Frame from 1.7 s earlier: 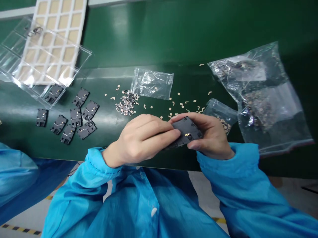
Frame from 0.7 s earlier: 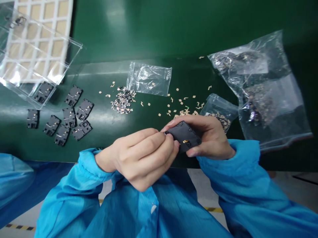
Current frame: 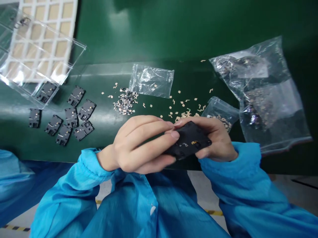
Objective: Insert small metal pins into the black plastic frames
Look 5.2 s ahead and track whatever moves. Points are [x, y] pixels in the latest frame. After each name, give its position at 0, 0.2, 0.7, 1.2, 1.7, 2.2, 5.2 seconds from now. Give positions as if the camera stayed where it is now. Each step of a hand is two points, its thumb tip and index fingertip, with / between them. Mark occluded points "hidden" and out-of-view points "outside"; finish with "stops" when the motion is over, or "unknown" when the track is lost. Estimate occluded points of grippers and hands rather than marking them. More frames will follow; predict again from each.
black plastic frame: [187, 141] [188, 141] [182, 146] [181, 145] [179, 130] [31, 123] [33, 123]
left hand: [173, 161]/[175, 143] [176, 165]/[177, 153] [164, 147]/[171, 151] [168, 155]/[169, 139] [175, 150]/[170, 134] [32, 134]/[6, 128] [133, 107]/[131, 111]
right hand: [196, 157]/[175, 127] [198, 159]/[174, 129] [192, 164]/[171, 134] [195, 163]/[178, 132] [177, 141]/[167, 120] [167, 135]/[161, 126] [192, 154]/[185, 148]

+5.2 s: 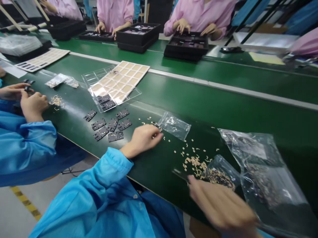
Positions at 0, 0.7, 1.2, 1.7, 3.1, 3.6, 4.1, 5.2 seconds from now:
black plastic frame: [182, 176] [163, 172] stops
left hand: [160, 135]/[156, 137] [154, 124]/[152, 126] [149, 119]/[151, 120] [163, 128]/[168, 127] [179, 151]/[182, 148] [182, 150]/[184, 148] [177, 146]/[190, 141] [185, 150]/[188, 150]
right hand: [197, 191]/[193, 182] [170, 173]/[168, 174] unknown

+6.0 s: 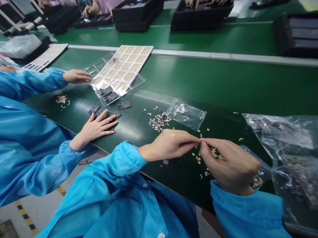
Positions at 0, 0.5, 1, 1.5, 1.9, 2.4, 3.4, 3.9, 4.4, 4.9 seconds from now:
black plastic frame: [171, 165] [171, 165] [171, 165] [171, 165] [171, 165] [190, 150] [197, 150] [196, 150] stops
small metal pin: [200, 140] [200, 140] [199, 135] [187, 120] [183, 121] [187, 124] [191, 146] stops
left hand: [196, 144]/[202, 144] [194, 146]/[203, 143] [195, 139]/[200, 136] [185, 124]/[185, 121] [181, 119]/[180, 108] [187, 128]/[187, 126] [190, 146]/[186, 148] [188, 147]/[183, 148] stops
right hand: [203, 140]/[197, 142] [199, 140]/[197, 143] [220, 140]/[217, 140] [234, 147]/[223, 145] [198, 156]/[198, 149] [189, 152]/[187, 152] [195, 144]/[191, 138] [195, 139]/[186, 140] [195, 139]/[186, 140] [193, 140]/[186, 144]

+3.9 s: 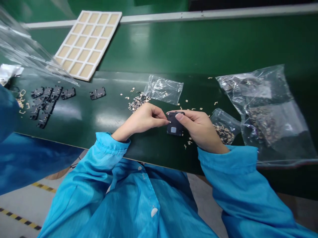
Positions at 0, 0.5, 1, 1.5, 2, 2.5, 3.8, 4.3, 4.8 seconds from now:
black plastic frame: [175, 124] [175, 122] [174, 122] [173, 122] [174, 121] [175, 121] [172, 116] [172, 118] [173, 119]
left hand: [168, 123]/[163, 126] [168, 123]/[162, 127] [168, 122]/[161, 126] [168, 121]/[162, 126] [167, 123]/[164, 126] [168, 122]/[163, 127] [168, 120]/[161, 122] [168, 122]/[166, 117] [171, 113]/[171, 112]
right hand: [172, 113]/[166, 116] [172, 114]/[166, 117] [170, 115]/[166, 121] [169, 115]/[164, 121] [169, 122]/[164, 118] [170, 122]/[167, 118] unknown

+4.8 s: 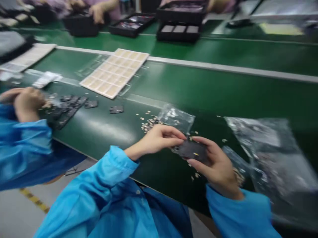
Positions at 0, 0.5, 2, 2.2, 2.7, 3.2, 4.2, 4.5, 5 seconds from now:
black plastic frame: [190, 150] [195, 152] [202, 155] [203, 157] [203, 157] [203, 157] [205, 153] [204, 153] [194, 154]
left hand: [188, 143]/[188, 142] [192, 148]/[189, 142] [191, 157]/[194, 155] [191, 160]/[195, 157] [192, 161]/[196, 160] [194, 165]/[195, 161] [196, 163]/[204, 154] [197, 164]/[206, 154] [202, 156]/[190, 161]

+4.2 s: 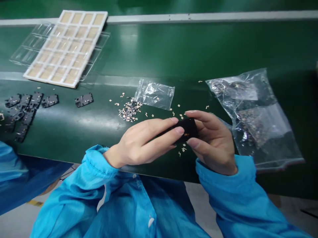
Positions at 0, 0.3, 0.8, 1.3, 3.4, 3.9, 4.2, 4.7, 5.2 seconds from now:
black plastic frame: [181, 130] [181, 129] [172, 132] [171, 132] [80, 119] stops
left hand: [173, 145]/[179, 133] [174, 145]/[181, 133] [178, 135]/[169, 142] [175, 133]/[167, 141] [154, 160]/[146, 164] [156, 160]/[147, 164] [154, 162]/[147, 163] [144, 153]/[144, 138] [137, 115]/[136, 112]
right hand: [186, 138]/[182, 114] [177, 136]/[173, 126] [167, 136]/[166, 138] [166, 135]/[167, 137] unknown

